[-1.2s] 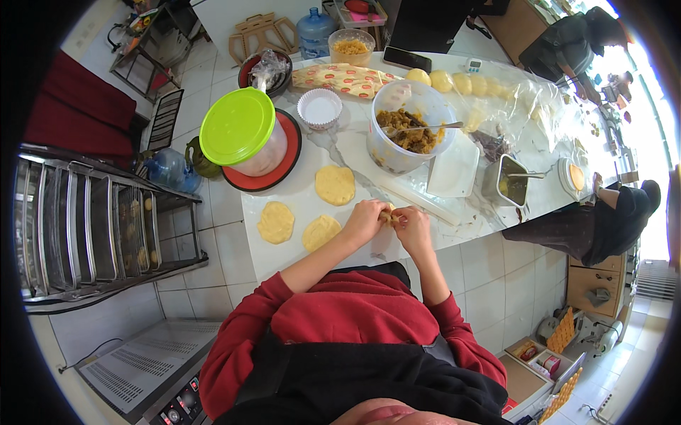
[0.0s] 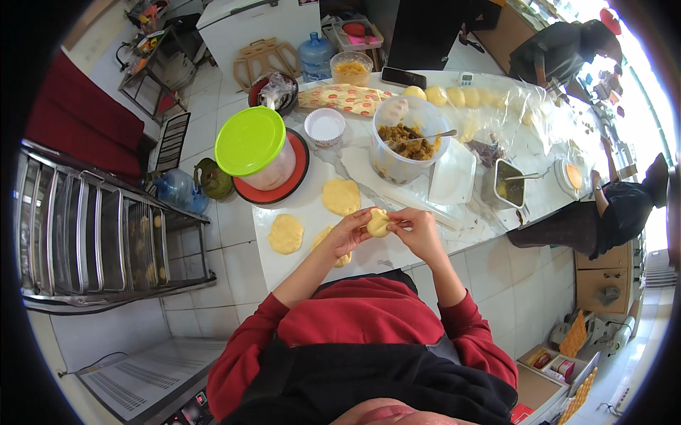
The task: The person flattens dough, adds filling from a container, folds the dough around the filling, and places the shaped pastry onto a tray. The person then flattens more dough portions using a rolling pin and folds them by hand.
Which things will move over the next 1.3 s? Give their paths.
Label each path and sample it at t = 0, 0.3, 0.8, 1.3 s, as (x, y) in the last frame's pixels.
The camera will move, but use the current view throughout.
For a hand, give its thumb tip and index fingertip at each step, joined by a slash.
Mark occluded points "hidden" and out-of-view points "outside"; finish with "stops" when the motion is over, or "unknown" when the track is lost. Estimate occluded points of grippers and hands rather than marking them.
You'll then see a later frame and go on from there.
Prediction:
filled yellow dough ball: (378, 223) (363, 238) (344, 234) (342, 229)
left hand: (366, 211)/(378, 207) (354, 219)/(372, 219) (334, 227)/(353, 220) (337, 227)/(344, 210)
right hand: (391, 225)/(389, 215) (376, 230)/(373, 219) (357, 231)/(353, 223) (351, 226)/(349, 218)

